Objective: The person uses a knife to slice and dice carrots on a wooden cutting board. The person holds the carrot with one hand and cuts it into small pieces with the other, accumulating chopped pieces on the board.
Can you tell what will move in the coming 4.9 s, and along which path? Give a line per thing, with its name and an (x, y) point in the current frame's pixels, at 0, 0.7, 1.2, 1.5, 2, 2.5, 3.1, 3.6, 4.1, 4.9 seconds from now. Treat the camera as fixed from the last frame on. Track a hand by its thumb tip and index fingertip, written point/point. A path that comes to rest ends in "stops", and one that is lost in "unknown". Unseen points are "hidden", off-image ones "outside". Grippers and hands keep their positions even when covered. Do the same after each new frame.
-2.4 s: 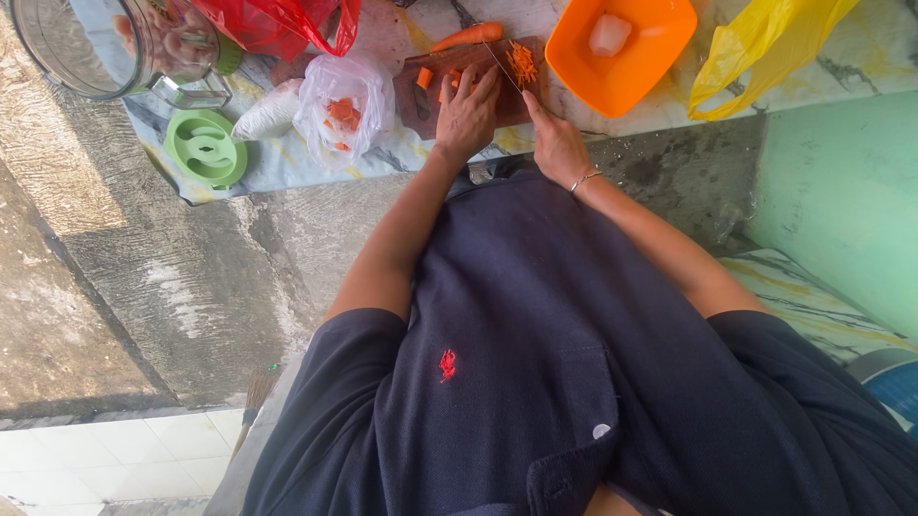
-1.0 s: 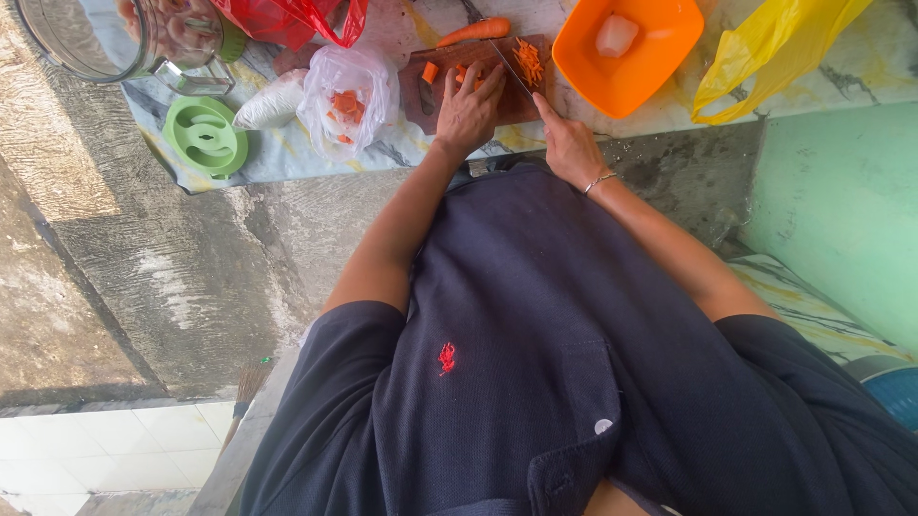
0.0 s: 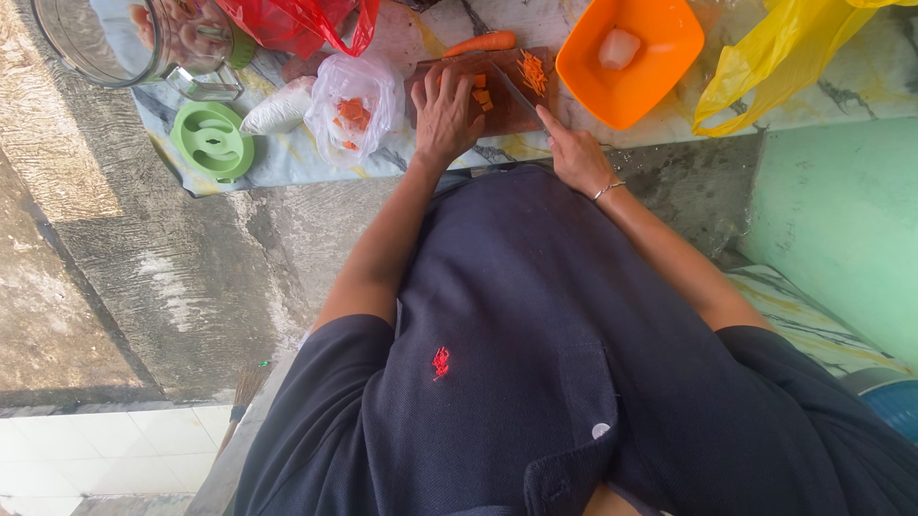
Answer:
small carrot piece: (483, 99) (500, 89) (502, 89) (503, 90) (504, 90) (509, 89) hidden hidden hidden hidden
left hand: (480, 121)/(469, 80) (497, 96)/(492, 85) (507, 91)/(504, 79) (503, 95)/(501, 95) (508, 95)/(498, 84) (504, 95)/(507, 88) stops

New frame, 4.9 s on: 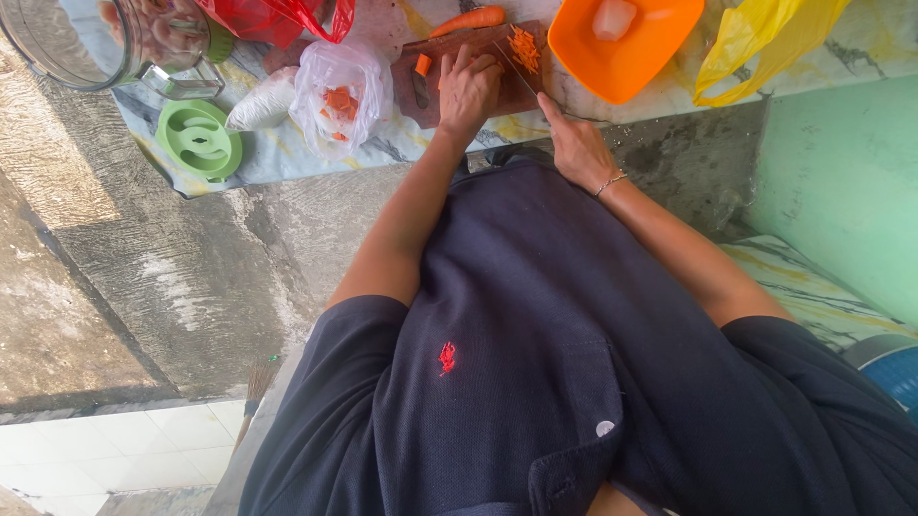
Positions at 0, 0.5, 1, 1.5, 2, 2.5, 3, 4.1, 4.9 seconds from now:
kitchen knife with pink handle: (529, 87) (523, 91) (510, 81) (523, 85) (526, 95) (523, 74) (520, 83) (531, 75) (533, 79)
small carrot chunk: hidden hidden hidden hidden hidden hidden hidden (470, 52) (492, 61)
left hand: (496, 77)/(498, 73) (494, 77)/(495, 77) (495, 77)/(493, 79) (494, 75)/(495, 74) (491, 79)/(492, 79) (487, 86)/(496, 68) (486, 85)/(498, 65) (479, 92)/(473, 73) (491, 76)/(489, 65)
right hand: (551, 131)/(542, 89) (546, 134)/(536, 94) (532, 124)/(520, 80) (547, 127)/(536, 85) (556, 136)/(536, 93) (545, 118)/(534, 74) (540, 126)/(531, 82) (552, 119)/(542, 77) (543, 121)/(541, 77)

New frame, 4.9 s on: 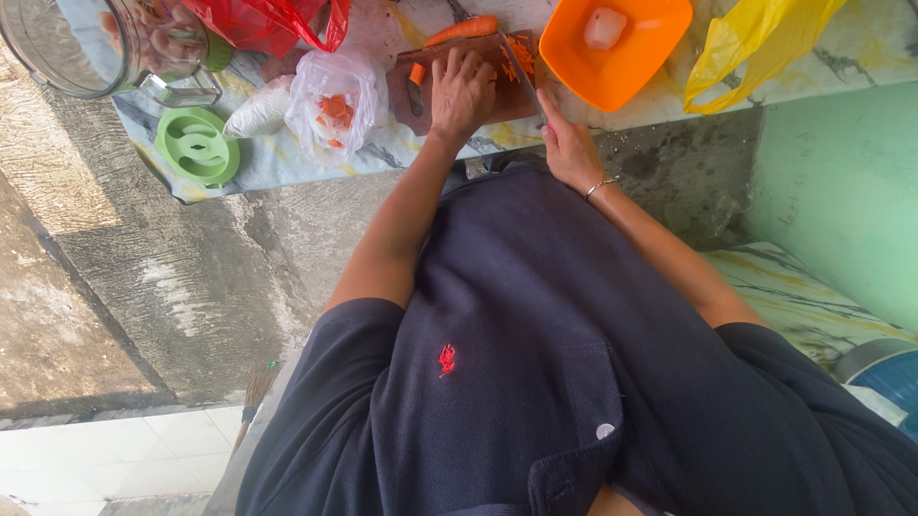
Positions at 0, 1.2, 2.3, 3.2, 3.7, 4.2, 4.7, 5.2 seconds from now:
kitchen knife with pink handle: (532, 89) (525, 99) (518, 104) (514, 92) (508, 75) (514, 91) (507, 86) (523, 96)
right hand: (543, 130)/(541, 87) (539, 139)/(536, 96) (537, 142)/(529, 106) (530, 131)/(523, 91) (524, 115)/(518, 73) (528, 132)/(524, 92) (527, 130)/(518, 86) (542, 134)/(532, 99)

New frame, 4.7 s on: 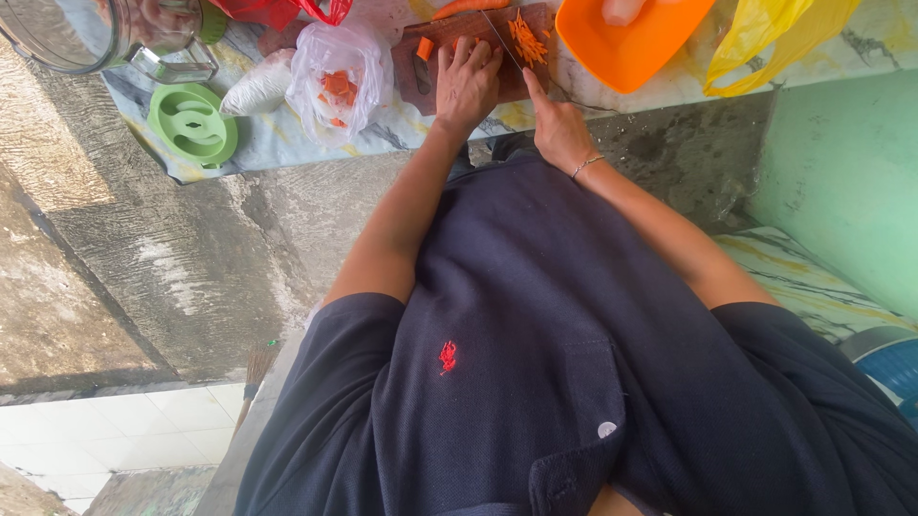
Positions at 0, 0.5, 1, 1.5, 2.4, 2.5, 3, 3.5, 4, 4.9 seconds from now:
kitchen knife with pink handle: (518, 63) (535, 75) (533, 69) (552, 81) (562, 92) (565, 87) (537, 83) (529, 79) (519, 75) (512, 70)
left hand: (492, 72)/(498, 48) (491, 76)/(499, 51) (540, 105)/(544, 52) (526, 87)/(524, 34) (481, 66)/(475, 42) (475, 67)/(470, 44) (464, 56)/(457, 35) (481, 60)/(467, 37) (482, 56)/(485, 47) (485, 60)/(487, 55)
right hand: (538, 112)/(529, 64) (553, 117)/(544, 78) (555, 117)/(542, 89) (571, 125)/(558, 99) (576, 126)/(572, 96) (575, 118)/(573, 88) (555, 117)/(548, 87) (546, 116)/(543, 84) (536, 113)/(531, 79) (536, 113)/(523, 72)

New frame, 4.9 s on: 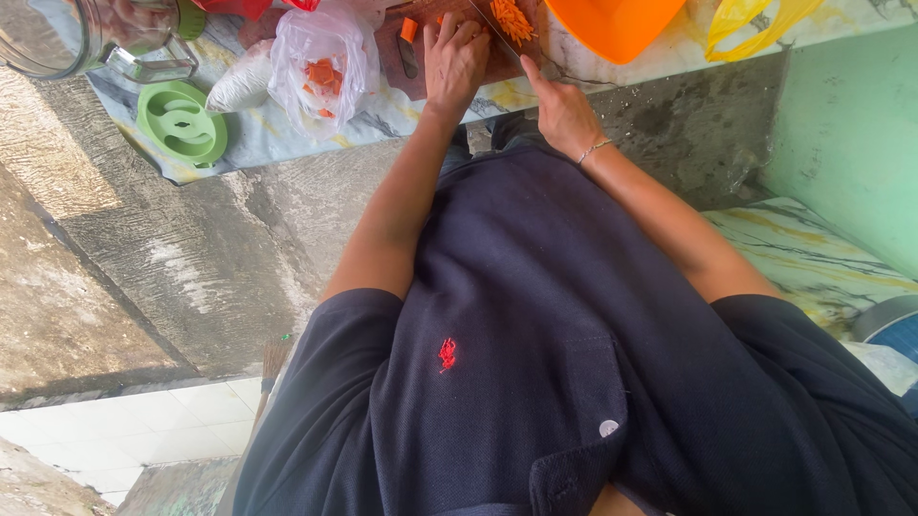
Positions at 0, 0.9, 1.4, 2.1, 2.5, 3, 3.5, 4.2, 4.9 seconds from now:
kitchen knife with pink handle: (514, 50) (520, 65) (516, 48) (504, 52) (518, 59) (504, 44) (615, 25) (517, 63) (518, 50)
left hand: (484, 41)/(486, 36) (484, 43)/(486, 38) (484, 43)/(486, 36) (483, 46)/(483, 43) (482, 47)/(485, 37) (481, 48)/(483, 39) (476, 60)/(482, 42) (474, 67)/(484, 37) (474, 68)/(485, 38)
right hand: (541, 95)/(525, 51) (547, 109)/(532, 66) (545, 95)/(530, 51) (535, 96)/(518, 50) (543, 101)/(532, 60) (527, 85)/(515, 43) (618, 66)/(628, 22) (543, 99)/(528, 61) (540, 87)/(529, 47)

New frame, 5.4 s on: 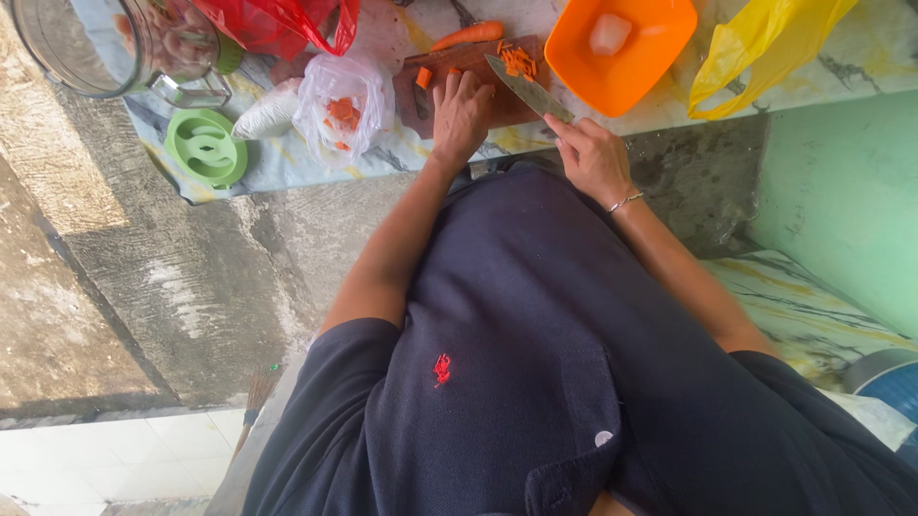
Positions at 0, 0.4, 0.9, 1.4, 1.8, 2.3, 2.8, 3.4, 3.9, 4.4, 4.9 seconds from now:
kitchen knife with pink handle: (538, 97) (543, 100) (553, 103) (612, 96) (589, 92) (520, 97) (533, 119) (543, 103) (544, 100) (546, 100) (532, 92)
left hand: (486, 106)/(491, 91) (505, 117)/(517, 77) (493, 122)/(526, 66) (506, 101)/(498, 93) (500, 111)/(492, 94) (470, 132)/(468, 91) (467, 112)/(459, 91) (466, 121)/(462, 82) (466, 126)/(463, 83) stops
right hand: (560, 142)/(545, 117) (563, 139)/(549, 116) (575, 141)/(560, 122) (622, 132)/(626, 96) (605, 126)/(597, 87) (550, 133)/(537, 106) (563, 144)/(550, 120) (564, 138)/(555, 111) (563, 136)/(555, 110) (567, 136)/(559, 109) (548, 128)/(541, 97)

